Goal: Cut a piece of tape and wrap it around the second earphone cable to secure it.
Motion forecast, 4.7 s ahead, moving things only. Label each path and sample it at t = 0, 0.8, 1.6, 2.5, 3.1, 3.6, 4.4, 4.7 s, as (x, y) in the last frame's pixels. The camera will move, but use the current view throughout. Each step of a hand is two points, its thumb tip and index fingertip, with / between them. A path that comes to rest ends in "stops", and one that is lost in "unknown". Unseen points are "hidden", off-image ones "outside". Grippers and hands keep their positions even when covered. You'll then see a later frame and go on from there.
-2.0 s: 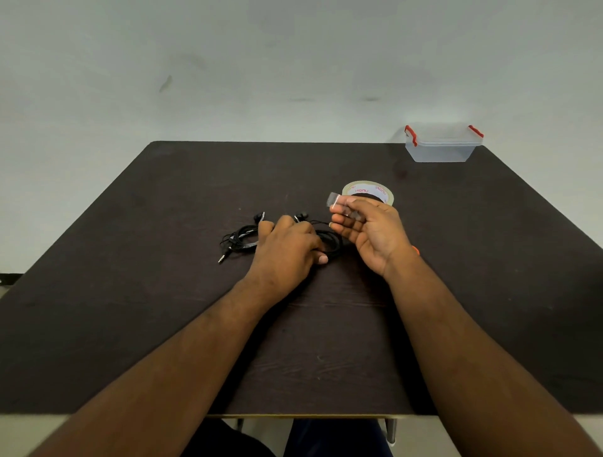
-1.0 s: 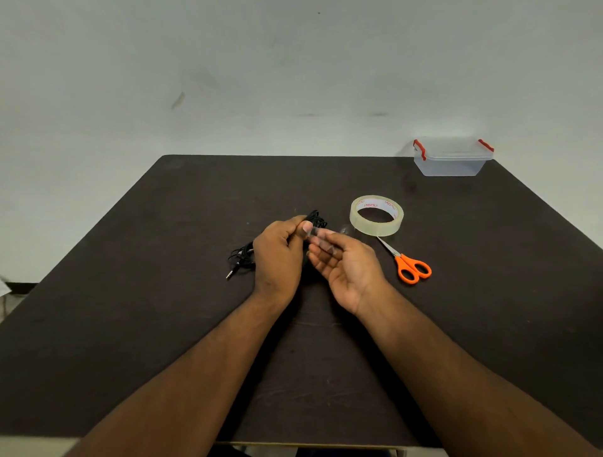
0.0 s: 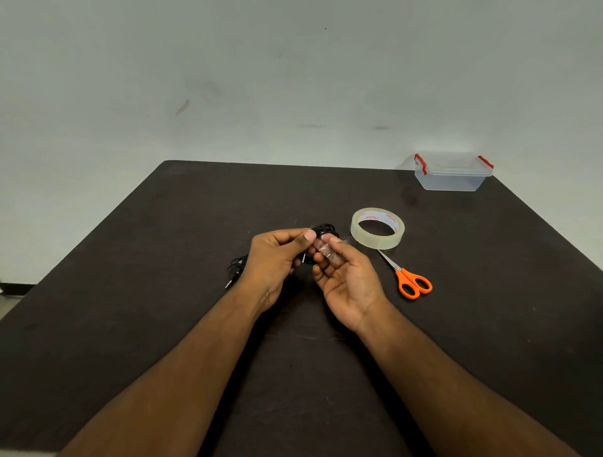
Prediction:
black coiled earphones: (320, 236) (318, 232) (315, 255) (327, 269) (329, 268) (331, 270) (322, 263) (319, 269)
piece of clear tape: (327, 250) (333, 251) (321, 235) (333, 240) (336, 242) (340, 246) (323, 256) (319, 259)
left hand: (312, 234)/(314, 232) (306, 248)/(316, 220) (303, 242)/(311, 233) (312, 255)/(323, 241) (310, 256)/(327, 236) (322, 256)/(328, 246) (311, 245)/(316, 262) (311, 246)/(316, 260)
right hand: (324, 241)/(316, 238) (333, 234)/(317, 234) (317, 249)/(319, 225) (324, 252)/(327, 253) (325, 251)/(339, 225) (326, 249)/(341, 231) (334, 250)/(327, 233) (324, 251)/(323, 247)

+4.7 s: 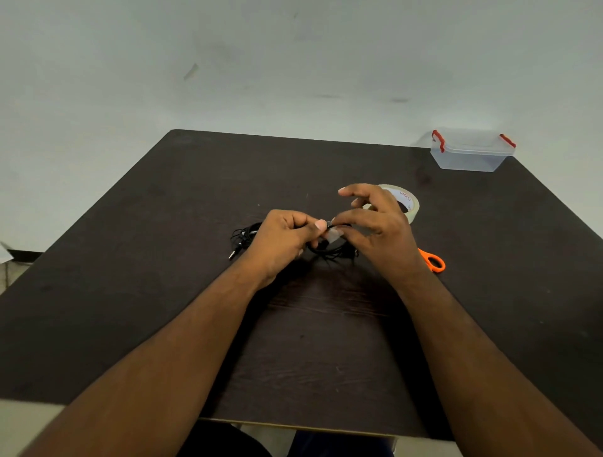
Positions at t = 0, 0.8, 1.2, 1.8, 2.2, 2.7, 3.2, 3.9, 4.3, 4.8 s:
black coiled earphones: (332, 243) (330, 248) (340, 250) (331, 242) (333, 232) (324, 232) (320, 237) (318, 254) (312, 252) (312, 252)
piece of clear tape: (333, 233) (327, 232) (335, 230) (333, 224) (328, 217) (327, 221) hidden hidden hidden hidden
left hand: (324, 220)/(329, 234) (322, 224)/(329, 230) (336, 237)/(340, 229) (325, 219)/(332, 220) (325, 217)/(322, 208) (321, 218)/(325, 199) (318, 212)/(324, 214) (314, 219)/(309, 228) (344, 197)/(339, 193) (454, 203)/(431, 174)
right hand: (337, 225)/(337, 221) (332, 230)/(331, 227) (334, 228)/(340, 222) (329, 231)/(341, 196) (331, 225)/(335, 214) (328, 222)/(324, 220) (327, 219)/(322, 222) (316, 222)/(319, 237) (359, 207)/(365, 211) (460, 183)/(458, 173)

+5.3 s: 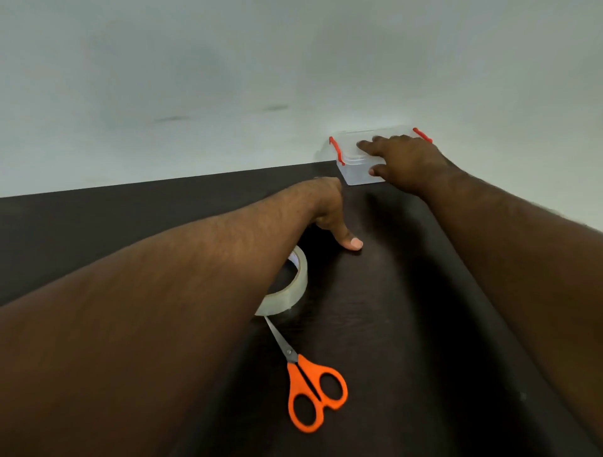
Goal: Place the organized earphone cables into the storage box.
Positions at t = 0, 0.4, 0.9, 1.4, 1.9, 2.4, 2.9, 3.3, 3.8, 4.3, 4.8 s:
black coiled earphones: outside outside outside outside outside outside outside (7, 400) hidden hidden outside
black coiled earphones: (65, 456) (65, 456) (65, 456) (65, 456) (65, 456) (65, 456) (65, 456) (73, 443) hidden hidden hidden
clear storage box with red latches: (377, 165) (366, 180) outside outside outside stops
clear plastic lid: (379, 143) (366, 149) hidden hidden hidden outside outside outside stops
left hand: (360, 242)/(333, 204) (347, 249)/(312, 226) outside outside unknown
right hand: (373, 168)/(360, 137) (355, 177)/(335, 136) outside unknown

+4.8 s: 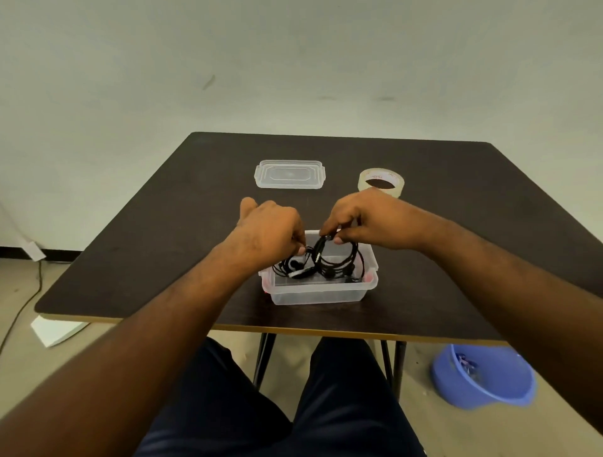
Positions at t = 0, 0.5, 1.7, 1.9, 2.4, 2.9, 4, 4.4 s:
black coiled earphones: (295, 264) (296, 259) (296, 259) (296, 259) (296, 259) (296, 259) (343, 187) (426, 124)
black coiled earphones: (336, 258) (334, 260) (334, 260) (334, 260) (334, 260) (334, 260) (377, 183) (452, 123)
clear storage box with red latches: (318, 271) (318, 271) (318, 271) (318, 271) (318, 271) (318, 271) (360, 195) (439, 133)
clear plastic lid: (290, 174) (290, 174) (316, 216) (315, 237) (318, 257) (317, 256) (361, 181) (442, 122)
left hand: (307, 241)/(305, 240) (280, 177)/(280, 180) (253, 217)/(254, 213) (255, 231)/(255, 228) (263, 264)/(258, 248) (268, 238)/(272, 227) (341, 206)/(333, 167) (429, 134)/(421, 122)
right hand: (334, 240)/(318, 233) (326, 198)/(322, 196) (365, 212)/(363, 197) (371, 235)/(366, 225) (373, 261)/(370, 252) (361, 242)/(353, 247) (381, 218)/(402, 169) (452, 143)/(473, 113)

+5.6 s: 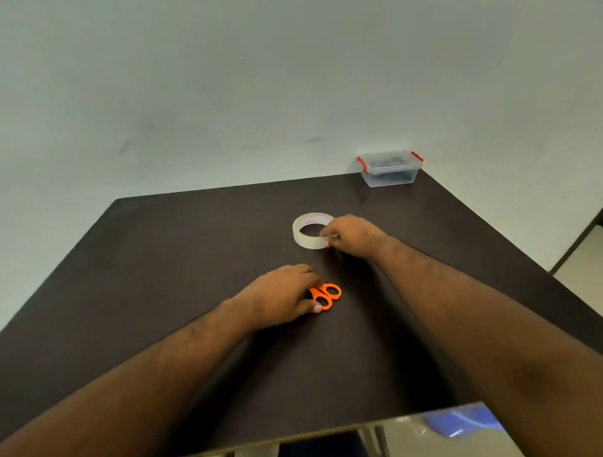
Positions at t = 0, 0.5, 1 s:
roll of clear tape: (315, 230) (401, 184) (422, 187)
orange-handled scissors: (318, 293) (341, 284) (423, 173)
left hand: (322, 307)/(320, 287) (332, 285)/(332, 277) (393, 218)/(400, 210)
right hand: (328, 242)/(319, 238) (410, 201)/(406, 206) (428, 199)/(422, 198)

